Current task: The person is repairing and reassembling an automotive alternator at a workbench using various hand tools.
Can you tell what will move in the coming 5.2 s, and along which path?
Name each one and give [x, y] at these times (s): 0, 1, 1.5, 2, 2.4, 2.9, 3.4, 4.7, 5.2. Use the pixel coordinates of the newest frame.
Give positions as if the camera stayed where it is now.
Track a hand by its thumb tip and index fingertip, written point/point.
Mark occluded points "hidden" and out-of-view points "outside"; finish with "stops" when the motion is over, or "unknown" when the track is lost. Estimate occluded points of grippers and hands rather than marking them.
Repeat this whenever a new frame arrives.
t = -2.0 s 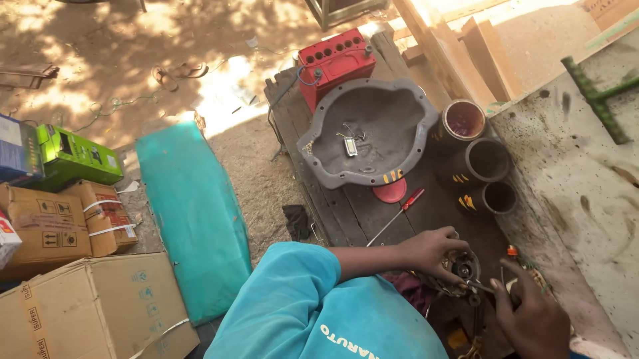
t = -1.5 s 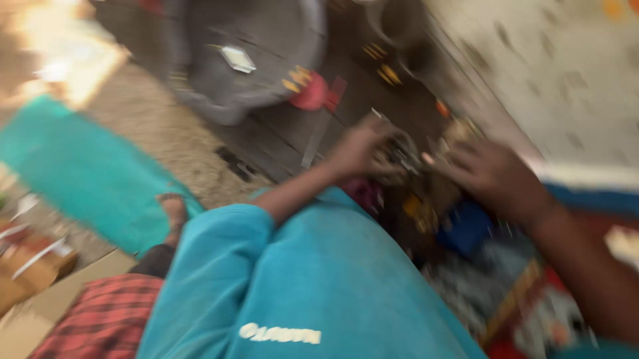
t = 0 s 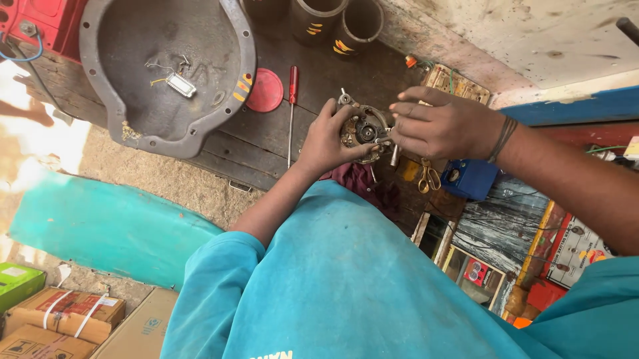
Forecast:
metal T-handle socket wrench: [393, 146] [401, 129] [397, 131] [430, 153] [411, 171] [412, 194] [400, 210] [401, 131] [394, 110]
left hand: [372, 149]/[359, 109] [382, 146]/[361, 116] [368, 145]/[359, 116] [267, 150]/[275, 144] [272, 158]/[268, 149] [349, 195]/[347, 187] [355, 209]/[353, 198] [364, 142]/[364, 129] [360, 124]/[360, 93]
right hand: [409, 137]/[397, 131] [409, 118]/[396, 120] [386, 138]/[389, 132] [395, 162]/[398, 154] [384, 178]/[386, 173] [381, 198]/[381, 187] [365, 209]/[369, 199] [375, 139]/[381, 133] [372, 125]/[375, 118]

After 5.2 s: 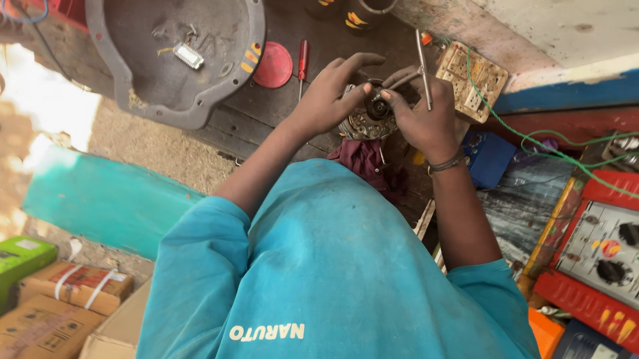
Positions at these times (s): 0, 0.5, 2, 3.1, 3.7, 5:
metal T-handle socket wrench: [409, 78] [396, 84] [393, 107] [404, 82] [414, 84] [397, 89]
left hand: [372, 90]/[376, 57] [364, 85]/[373, 59] [392, 60]/[383, 60] [368, 99]/[369, 78] [398, 95]/[397, 84] [383, 105]/[386, 90]
right hand: [384, 93]/[389, 85] [378, 94]/[377, 87] [364, 100]/[365, 93] [376, 95]/[385, 86] [398, 97]/[409, 81] [390, 92]/[393, 87]

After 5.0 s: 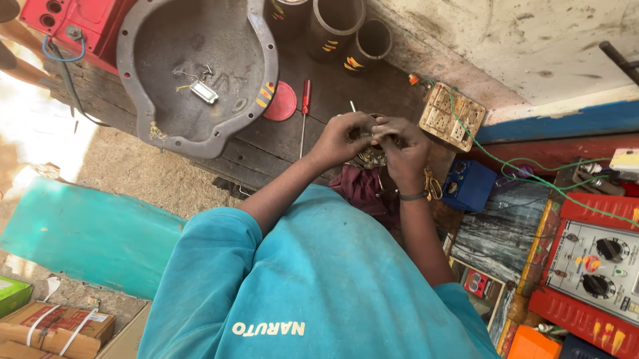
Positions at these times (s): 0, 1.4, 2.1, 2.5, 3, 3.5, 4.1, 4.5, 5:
metal T-handle socket wrench: [383, 128] [392, 131] [398, 128] [402, 133] [393, 126] [394, 133] [407, 137] [403, 136] [413, 138]
left hand: [372, 142]/[374, 129] [388, 134]/[382, 128] [389, 138]/[386, 128] [393, 146]/[393, 131] [386, 143]/[381, 133] [386, 147]/[383, 137] [396, 154]/[399, 142] [390, 150]/[396, 138] [413, 150]/[416, 134]
right hand: [377, 130]/[379, 126] [384, 139]/[391, 134] [387, 133]/[392, 130] [391, 142]/[395, 137] [387, 140]/[389, 132] [392, 141]/[394, 134] [398, 146]/[396, 140] [393, 145]/[398, 137] [389, 139]/[391, 131]

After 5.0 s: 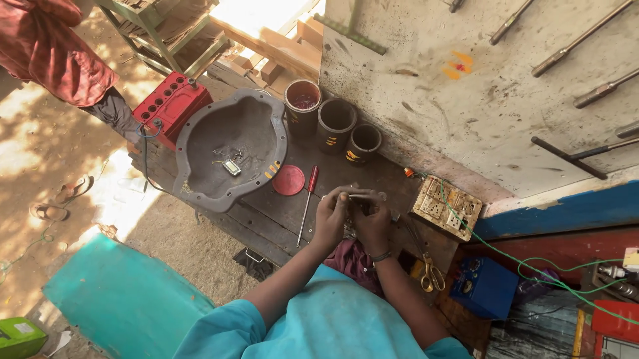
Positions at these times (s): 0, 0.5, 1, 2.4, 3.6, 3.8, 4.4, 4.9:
metal T-handle socket wrench: [361, 196] [355, 197] [356, 195] [355, 197] [355, 184] [354, 189] [350, 192] [349, 185]
left hand: [347, 196]/[357, 190] [359, 179]/[360, 202] [347, 184]/[357, 176] [349, 193]/[346, 174] [360, 206]/[361, 181] [352, 199]/[357, 178] [355, 204]/[357, 179] [351, 190]/[349, 173]

